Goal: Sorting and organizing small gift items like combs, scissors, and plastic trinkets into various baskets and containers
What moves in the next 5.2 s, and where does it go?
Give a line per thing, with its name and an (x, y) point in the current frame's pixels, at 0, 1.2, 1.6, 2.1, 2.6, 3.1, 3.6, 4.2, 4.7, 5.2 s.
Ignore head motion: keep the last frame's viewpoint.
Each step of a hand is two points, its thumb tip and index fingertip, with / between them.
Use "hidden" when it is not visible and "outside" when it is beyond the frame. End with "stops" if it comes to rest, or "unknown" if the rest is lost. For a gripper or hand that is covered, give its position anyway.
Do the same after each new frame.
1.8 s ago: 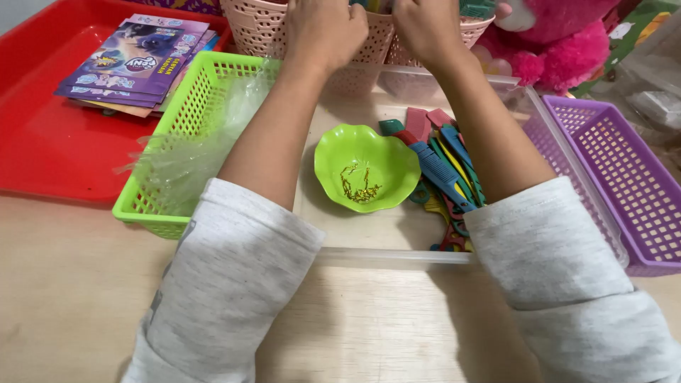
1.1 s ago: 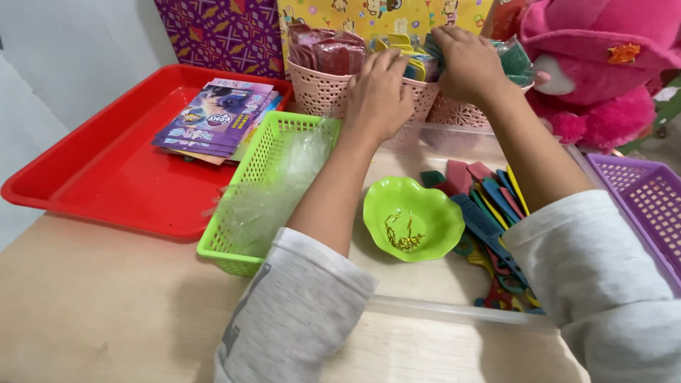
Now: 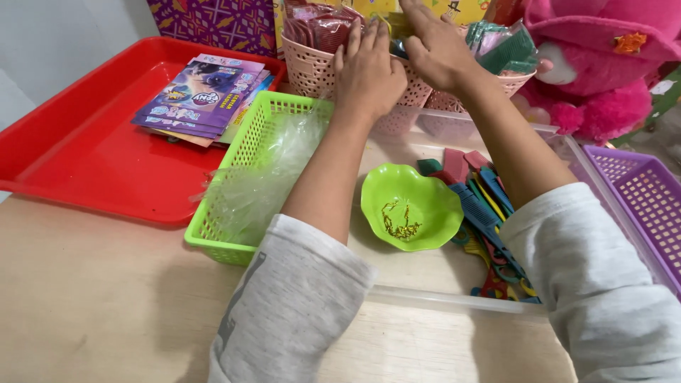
green comb in clear wrapper: (511, 52) (511, 52) (511, 52) (511, 52) (511, 52) (511, 52) (511, 52) (508, 45) (525, 11) (485, 46)
left hand: (395, 57)/(385, 19) (362, 36)/(363, 21) (365, 38)/(364, 22) (367, 35)/(367, 26) (366, 34)/(367, 13) (374, 38)/(374, 21) (408, 59)/(415, 26) (453, 86)/(477, 32) (452, 77)/(482, 26) (446, 77)/(474, 29)
right hand: (413, 38)/outside (393, 58)/(371, 23) (384, 55)/(367, 39) (381, 46)/(369, 37) (385, 39)/(373, 28) (374, 59)/(367, 36) (511, 68)/(527, 33) (519, 84)/(512, 43) (538, 5)/outside (498, 50)/(480, 52)

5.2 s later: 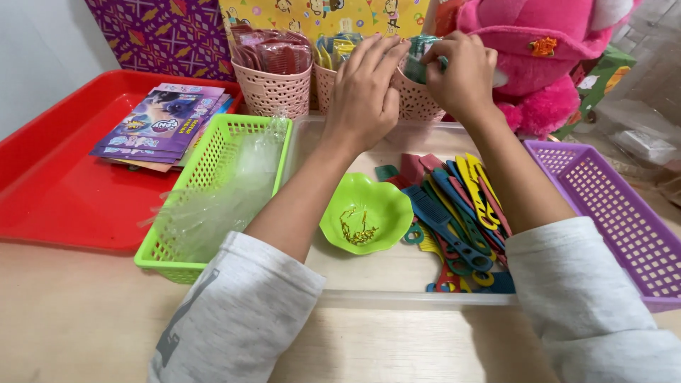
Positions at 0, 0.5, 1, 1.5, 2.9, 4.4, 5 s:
right hand: (437, 59)/(422, 62) (445, 69)/(442, 59) (448, 78)/(444, 60) (450, 75)/(430, 57) (440, 69)/(417, 54) (427, 65)/(430, 41) (408, 79)/(423, 26)

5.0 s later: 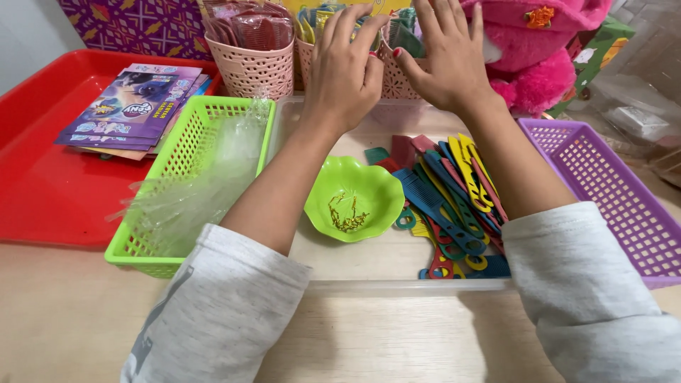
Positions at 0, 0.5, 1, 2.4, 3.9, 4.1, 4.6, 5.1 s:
right hand: (397, 54)/outside (382, 66)/(402, 13) (432, 81)/(401, 51) (451, 203)/(455, 217) (495, 195)/(459, 191) (510, 214)/(486, 219) (518, 186)/(490, 164) (506, 204)/(389, 292)

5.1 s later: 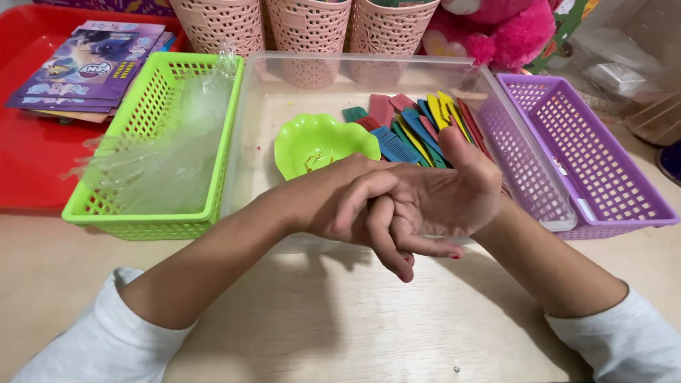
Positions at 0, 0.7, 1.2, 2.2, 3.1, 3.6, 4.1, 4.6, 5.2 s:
yellow plastic comb: (448, 110) (448, 110) (448, 110) (448, 110) (448, 110) (431, 102) (389, 167) (392, 159) (385, 145)
left hand: (405, 247)/(435, 202) (399, 201)/(418, 186) (436, 252)/(455, 235) (400, 158)/(406, 107) (411, 202)/(389, 204) (391, 189)/(367, 188) (376, 182)/(384, 104) (400, 164)/(392, 97) (351, 121)/(369, 110)
right hand: (446, 133)/(340, 232) (465, 126)/(357, 234) (517, 74)/(400, 173) (433, 103)/(427, 107) (446, 157)/(431, 127) (459, 151)/(442, 117) (452, 138)/(421, 131) (431, 135)/(438, 131) (436, 128)/(445, 125)

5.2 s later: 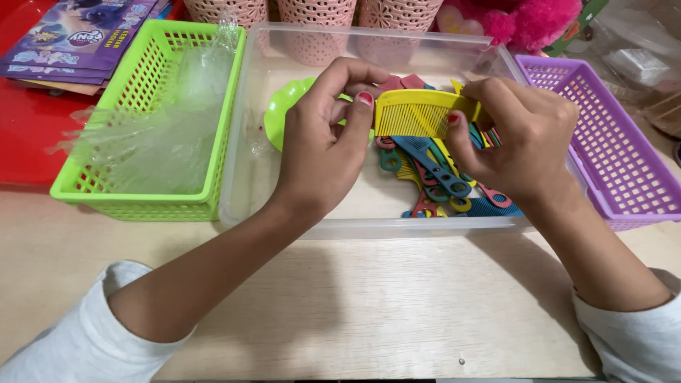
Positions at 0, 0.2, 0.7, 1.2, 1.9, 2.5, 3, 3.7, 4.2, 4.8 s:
yellow plastic comb: (424, 112) (437, 108) (447, 115) (468, 85) (484, 135) stops
large green plastic comb: hidden hidden hidden hidden hidden (420, 93) (436, 110) (467, 80) (446, 81) (435, 86)
left hand: (366, 97)/(385, 85) (373, 101)/(381, 84) (369, 107)/(378, 86) (389, 131)/(401, 118) (401, 132)/(412, 127) (365, 117)/(372, 69) (392, 150)/(408, 74) (374, 108)/(380, 53) (362, 87)/(351, 45) (349, 89)/(335, 50)
right hand: (455, 109)/(464, 106) (464, 105)/(471, 106) (467, 108)/(472, 111) (503, 122)/(486, 87) (442, 161)/(476, 140) (484, 103)/(484, 98) (500, 86)/(485, 72) (563, 83)/(579, 70) (550, 104)/(553, 92) (540, 112)/(528, 108)

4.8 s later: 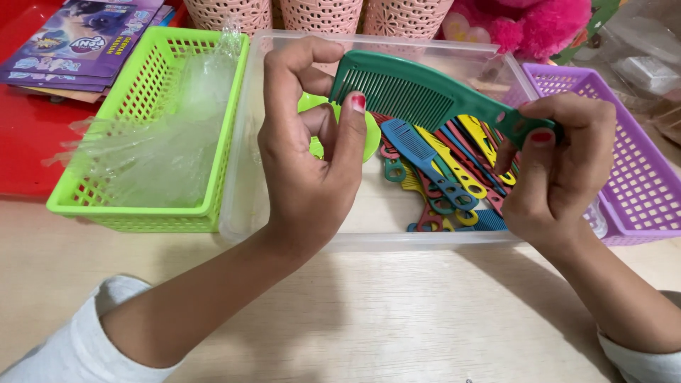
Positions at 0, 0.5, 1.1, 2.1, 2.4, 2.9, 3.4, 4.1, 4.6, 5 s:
large green plastic comb: (438, 99) (430, 105) (437, 156) (411, 235) (399, 230) (433, 153) (475, 180) (461, 144) (438, 146) (454, 143)
left hand: (350, 101)/(335, 62) (359, 114)/(337, 62) (416, 157)/(411, 143) (413, 196)/(402, 186) (393, 181)/(382, 181) (421, 149)/(430, 143) (414, 178)/(465, 167) (401, 146)/(425, 121) (393, 138)/(398, 129) (386, 141)/(420, 108)
right hand: (548, 125)/(535, 121) (548, 132)/(555, 123) (508, 153)/(508, 122) (424, 232)/(412, 184) (424, 237)/(386, 175) (465, 148)/(442, 145) (513, 152)/(482, 163) (513, 142)/(491, 144) (484, 138)/(475, 141) (493, 144)/(479, 142)

